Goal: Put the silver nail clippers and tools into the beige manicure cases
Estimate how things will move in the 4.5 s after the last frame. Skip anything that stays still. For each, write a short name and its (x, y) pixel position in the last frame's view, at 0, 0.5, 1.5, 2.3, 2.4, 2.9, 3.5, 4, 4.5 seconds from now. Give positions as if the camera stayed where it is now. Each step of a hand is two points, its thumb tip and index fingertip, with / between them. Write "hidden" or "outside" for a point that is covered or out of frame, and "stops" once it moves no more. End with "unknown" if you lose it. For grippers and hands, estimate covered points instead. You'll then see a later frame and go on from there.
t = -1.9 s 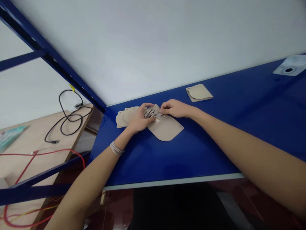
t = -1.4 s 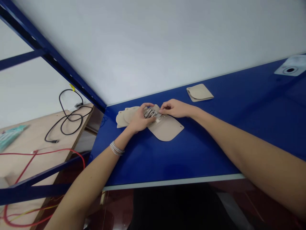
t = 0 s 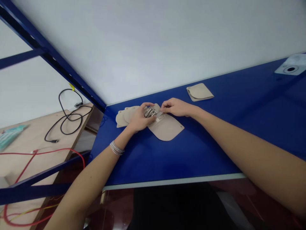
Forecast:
right hand: (160, 111)/(163, 115) (158, 112)/(162, 116) (159, 110)/(163, 114) (159, 110)/(164, 114) (159, 109)/(164, 114) (159, 108)/(165, 113) (160, 106)/(164, 110) (161, 105)/(165, 109) (162, 103)/(167, 108)

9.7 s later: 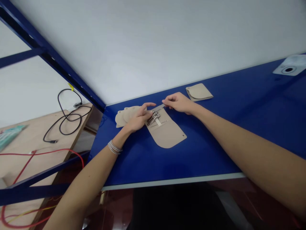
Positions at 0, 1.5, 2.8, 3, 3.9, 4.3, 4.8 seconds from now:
beige manicure case: (163, 127) (162, 127) (161, 121) (161, 120) (161, 117) stops
left hand: (154, 112)/(156, 106) (154, 113)/(155, 109) (149, 109)/(149, 105) stops
right hand: (161, 102)/(165, 107) (161, 102)/(166, 107) (159, 109)/(161, 112) (157, 111)/(159, 110) (160, 101)/(160, 103) (158, 106)/(159, 105) (158, 108)/(158, 106)

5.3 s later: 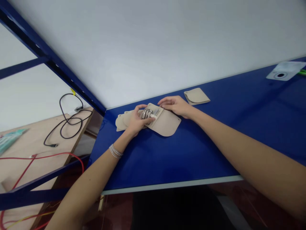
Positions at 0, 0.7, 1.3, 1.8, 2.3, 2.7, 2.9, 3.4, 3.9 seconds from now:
beige manicure case: (160, 119) (156, 118) (156, 123) (155, 127) (156, 128) (156, 129) (156, 129) (156, 129) (158, 122)
left hand: (155, 118)/(147, 107) (153, 115)/(152, 107) (154, 116)/(156, 116) stops
right hand: (161, 109)/(158, 106) (159, 115)/(155, 105) (157, 115)/(156, 115) (156, 118)/(155, 117) (157, 116)/(155, 117) (156, 117)/(155, 117) (156, 117)/(155, 118) (156, 117)/(156, 117) (158, 110)/(158, 111)

